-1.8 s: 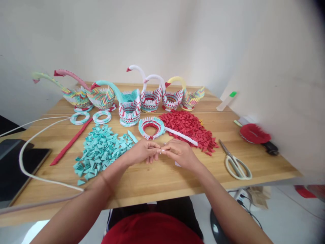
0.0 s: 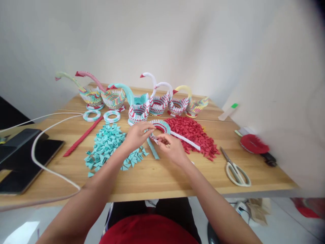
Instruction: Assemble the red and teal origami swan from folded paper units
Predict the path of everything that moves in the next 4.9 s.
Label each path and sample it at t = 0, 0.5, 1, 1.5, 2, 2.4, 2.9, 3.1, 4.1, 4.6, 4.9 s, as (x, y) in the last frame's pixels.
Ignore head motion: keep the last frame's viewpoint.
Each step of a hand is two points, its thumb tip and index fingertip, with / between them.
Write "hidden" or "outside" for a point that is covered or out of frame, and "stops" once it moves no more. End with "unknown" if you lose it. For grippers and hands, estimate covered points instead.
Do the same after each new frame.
small folded white paper unit: (155, 139) (163, 138) (164, 138) (163, 135) (161, 139) (160, 139) (160, 139) (159, 139) hidden hidden (163, 135)
left hand: (154, 130)/(156, 130) (165, 141)/(161, 144) (159, 142)/(161, 142) (158, 135)/(159, 136) (155, 139)/(157, 135) stops
right hand: (157, 142)/(154, 139) (165, 140)/(160, 137) (165, 140)/(163, 138) (165, 134)/(163, 135) (163, 137)/(161, 140) (162, 137)/(160, 141) (161, 138)/(159, 141) (161, 137)/(158, 141) (159, 137)/(158, 139) (160, 136)/(159, 136) (163, 133)/(162, 135)

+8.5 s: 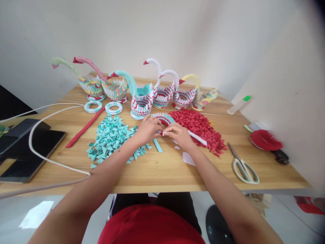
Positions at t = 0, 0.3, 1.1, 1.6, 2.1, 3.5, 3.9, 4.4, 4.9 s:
red, teal and white origami swan body: (162, 123) (162, 123) (162, 123) (163, 123) (162, 122) (169, 119) (167, 124) (165, 125) (163, 124)
left hand: (162, 134)/(162, 132) (163, 134)/(162, 132) (162, 133)/(161, 132) (161, 125)/(160, 113) (152, 134)/(152, 130) (174, 123)/(171, 121) (167, 121)/(167, 120) (168, 126)/(169, 123) (169, 126)/(167, 122)
right hand: (165, 132)/(164, 134) (165, 132)/(164, 133) (164, 132)/(163, 134) (172, 128)/(171, 129) (164, 137)/(165, 142) (171, 129)/(171, 108) (182, 127)/(181, 113) (170, 130)/(170, 113) (170, 129)/(169, 112)

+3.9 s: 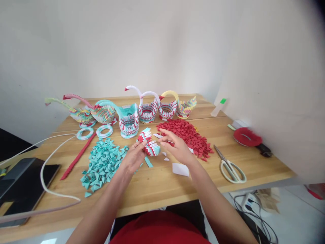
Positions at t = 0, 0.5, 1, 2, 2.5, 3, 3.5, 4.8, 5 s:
left hand: (148, 140)/(150, 138) (149, 145)/(151, 140) (150, 144)/(150, 139) (152, 148)/(152, 141) (152, 148)/(152, 139) (149, 145)/(148, 139) (151, 147)/(151, 139) (154, 150)/(152, 139) (154, 150)/(151, 139)
right hand: (162, 143)/(160, 130) (152, 148)/(151, 131) (152, 146)/(151, 130) (152, 149)/(151, 132) (153, 149)/(153, 130) (161, 150)/(157, 134) (154, 151)/(151, 134) (155, 152)/(154, 131) (155, 152)/(153, 132)

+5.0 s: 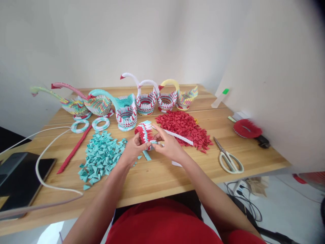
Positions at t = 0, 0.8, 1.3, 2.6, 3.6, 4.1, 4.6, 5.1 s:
left hand: (154, 143)/(150, 132) (151, 140)/(148, 131) (151, 142)/(149, 132) (148, 138)/(146, 130) (146, 137)/(146, 131) (148, 138)/(147, 133) (149, 139)/(148, 134) (150, 139)/(150, 134)
right hand: (154, 145)/(152, 124) (161, 147)/(157, 137) (156, 141)/(154, 141) (161, 138)/(160, 140) (178, 137)/(176, 139) (194, 145)/(190, 139) (189, 146)/(189, 146) (190, 146)/(189, 144)

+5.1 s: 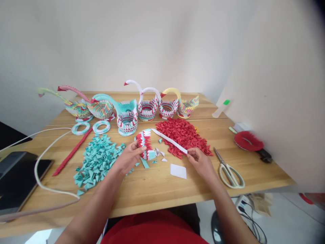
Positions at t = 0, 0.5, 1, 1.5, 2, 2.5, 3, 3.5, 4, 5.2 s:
left hand: (148, 147)/(149, 141) (147, 145)/(149, 141) (147, 145)/(148, 141) (148, 145)/(149, 141) (147, 143)/(148, 140) (143, 140)/(145, 138) (141, 140)/(143, 138) stops
right hand: (189, 155)/(188, 153) (189, 154)/(187, 152) (188, 157)/(187, 153) (186, 156)/(183, 152) (184, 155)/(183, 149) (187, 152)/(186, 150) (187, 156)/(184, 150) (188, 155)/(184, 153) (185, 157)/(182, 149) (185, 155)/(183, 153)

